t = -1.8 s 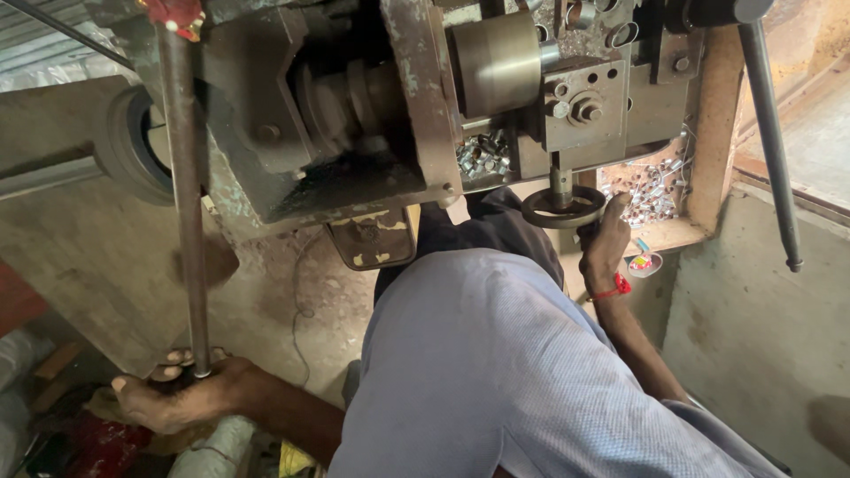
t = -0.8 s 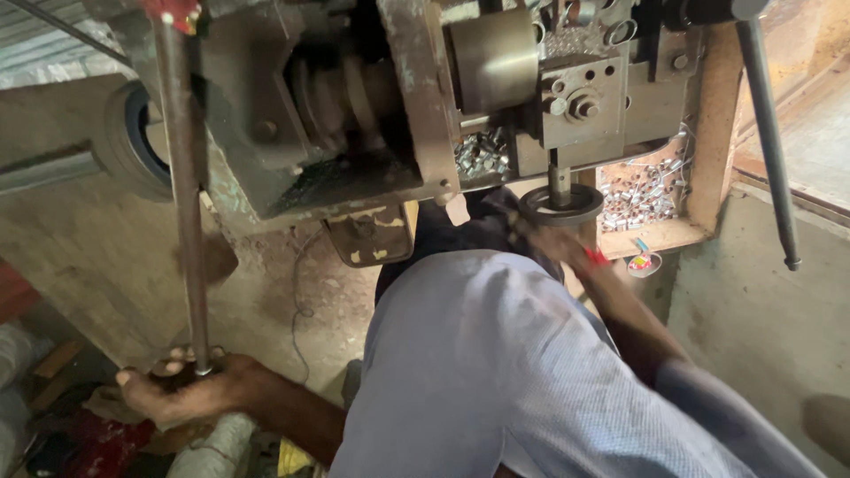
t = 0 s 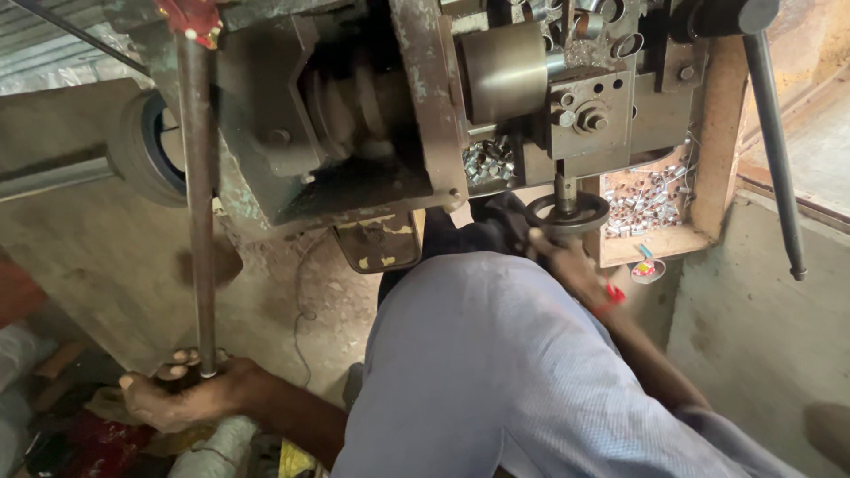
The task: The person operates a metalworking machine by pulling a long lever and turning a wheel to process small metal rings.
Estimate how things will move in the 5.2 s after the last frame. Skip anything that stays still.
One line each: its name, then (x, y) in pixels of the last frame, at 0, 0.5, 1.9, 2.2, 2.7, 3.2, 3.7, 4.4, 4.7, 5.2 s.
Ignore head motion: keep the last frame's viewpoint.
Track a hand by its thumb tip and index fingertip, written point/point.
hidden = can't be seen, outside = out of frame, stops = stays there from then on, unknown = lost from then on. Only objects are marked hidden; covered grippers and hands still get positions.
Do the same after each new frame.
long metal lever with red cloth: (201, 199) (202, 198) (197, 184) (195, 180) (198, 184) (201, 182) (196, 184) (201, 193) (196, 180) (199, 186)
left hand: (169, 356)/(120, 377) (167, 352)/(118, 375) (118, 373)/(140, 368) (111, 376)/(128, 365) (113, 384)/(124, 360) (100, 381)/(110, 358) (142, 358)/(92, 374) (163, 363)/(110, 377) (120, 375)/(129, 356) (190, 357)/(153, 369)
right hand: (546, 224)/(542, 234) (629, 199)/(584, 201) (568, 220)/(572, 202) (568, 215)/(570, 200) (585, 214)/(575, 213) (622, 204)/(585, 204) (631, 197)/(596, 235) (544, 220)/(543, 215) (570, 237)/(558, 243) (561, 220)/(556, 204)

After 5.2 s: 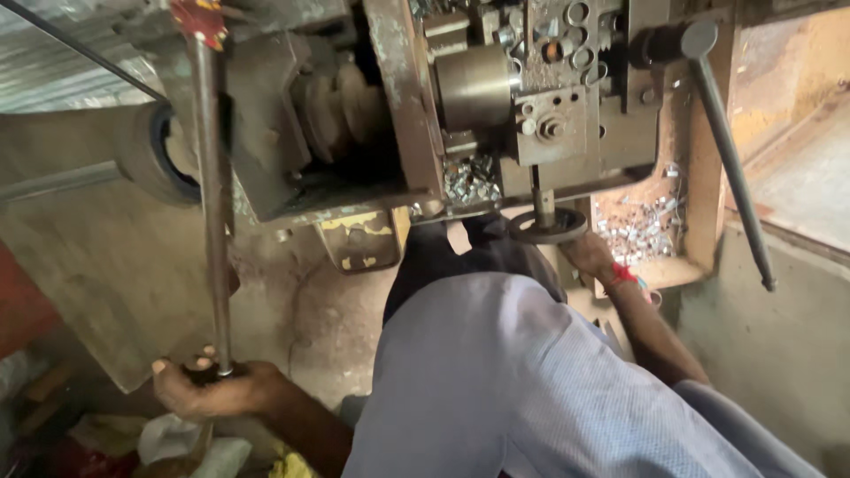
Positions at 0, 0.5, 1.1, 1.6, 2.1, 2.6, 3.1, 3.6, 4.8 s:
left hand: (198, 356)/(164, 365) (183, 372)/(139, 388) (220, 360)/(179, 374) (114, 398)/(118, 378) (148, 382)/(119, 377) (110, 394)/(111, 371) (109, 397)/(137, 371) (148, 360)/(110, 373) (161, 352)/(107, 374)
right hand: (552, 235)/(547, 221) (531, 243)/(528, 233) (539, 239)/(535, 234) (525, 254)/(519, 243) (537, 236)/(533, 229) (612, 219)/(574, 230) (612, 215)/(584, 249) (564, 241)/(559, 239) (565, 230)/(550, 230)

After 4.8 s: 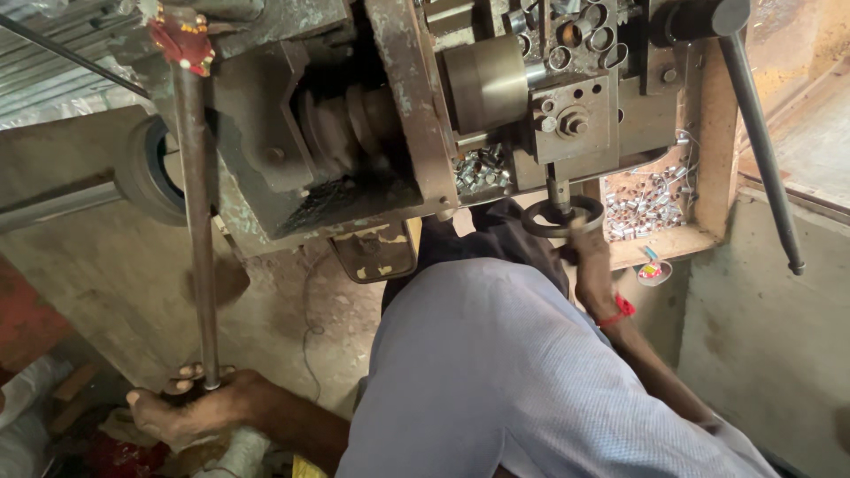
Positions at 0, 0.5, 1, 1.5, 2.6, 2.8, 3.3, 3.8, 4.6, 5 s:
left hand: (159, 364)/(103, 391) (133, 386)/(113, 378) (170, 368)/(128, 390) (181, 368)/(141, 382) (155, 364)/(108, 390) (148, 377)/(120, 386) (141, 380)/(112, 380) (183, 365)/(137, 395) (167, 368)/(124, 390) (128, 389)/(119, 377)
right hand: (576, 219)/(559, 218) (626, 197)/(591, 233) (532, 231)/(533, 214) (565, 224)/(555, 219) (623, 206)/(580, 206) (627, 206)/(583, 220) (537, 230)/(536, 221) (560, 233)/(549, 223) (551, 234)/(550, 233) (626, 204)/(581, 205)

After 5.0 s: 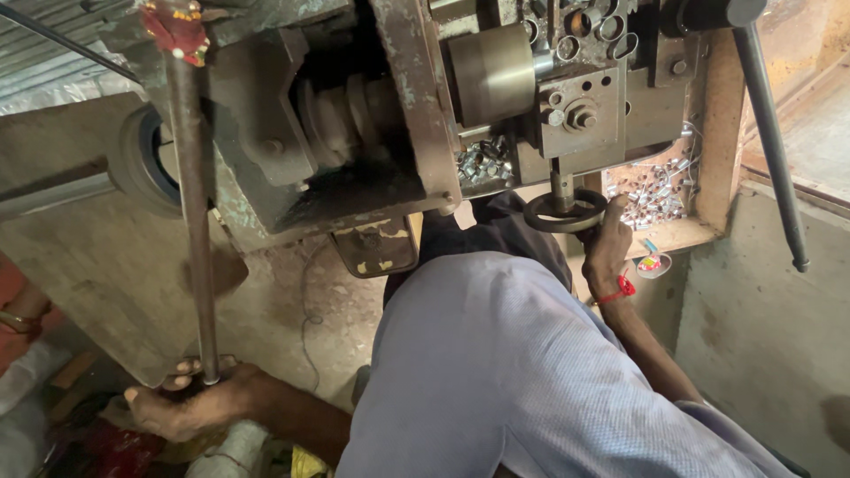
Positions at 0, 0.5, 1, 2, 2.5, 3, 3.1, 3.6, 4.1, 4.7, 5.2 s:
left hand: (123, 390)/(114, 378) (133, 397)/(131, 379) (125, 414)/(128, 381) (152, 373)/(110, 386) (158, 369)/(109, 395) (161, 374)/(122, 386) (164, 369)/(119, 386) (190, 368)/(154, 389) (139, 375)/(124, 373) (156, 367)/(123, 377) (177, 367)/(130, 390)
right hand: (627, 197)/(581, 198) (580, 220)/(570, 214) (553, 241)/(545, 241) (570, 219)/(560, 220) (630, 198)/(586, 207) (529, 224)/(532, 215) (545, 219)/(547, 207) (570, 212)/(561, 210) (571, 212)/(560, 206) (636, 196)/(590, 199) (559, 219)/(557, 226)

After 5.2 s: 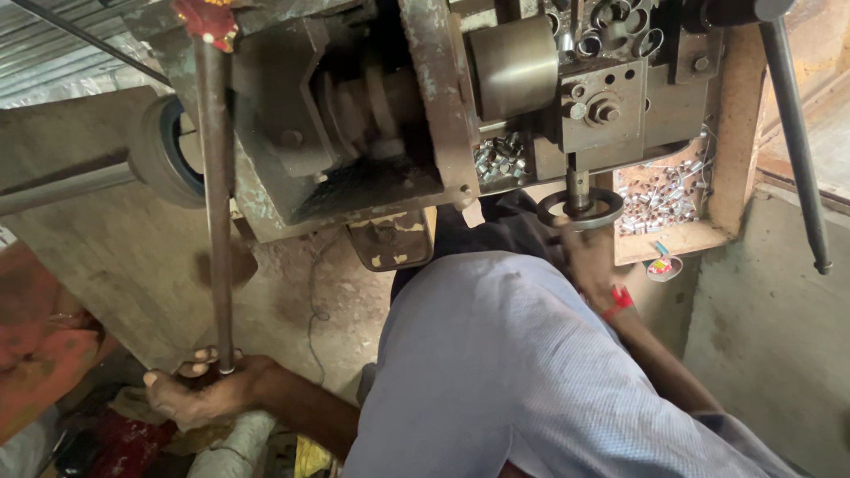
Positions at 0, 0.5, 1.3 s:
left hand: (182, 353)/(135, 374) (138, 371)/(167, 351) (148, 367)/(154, 356)
right hand: (566, 217)/(562, 225) (567, 238)/(556, 238) (557, 224)/(554, 225)

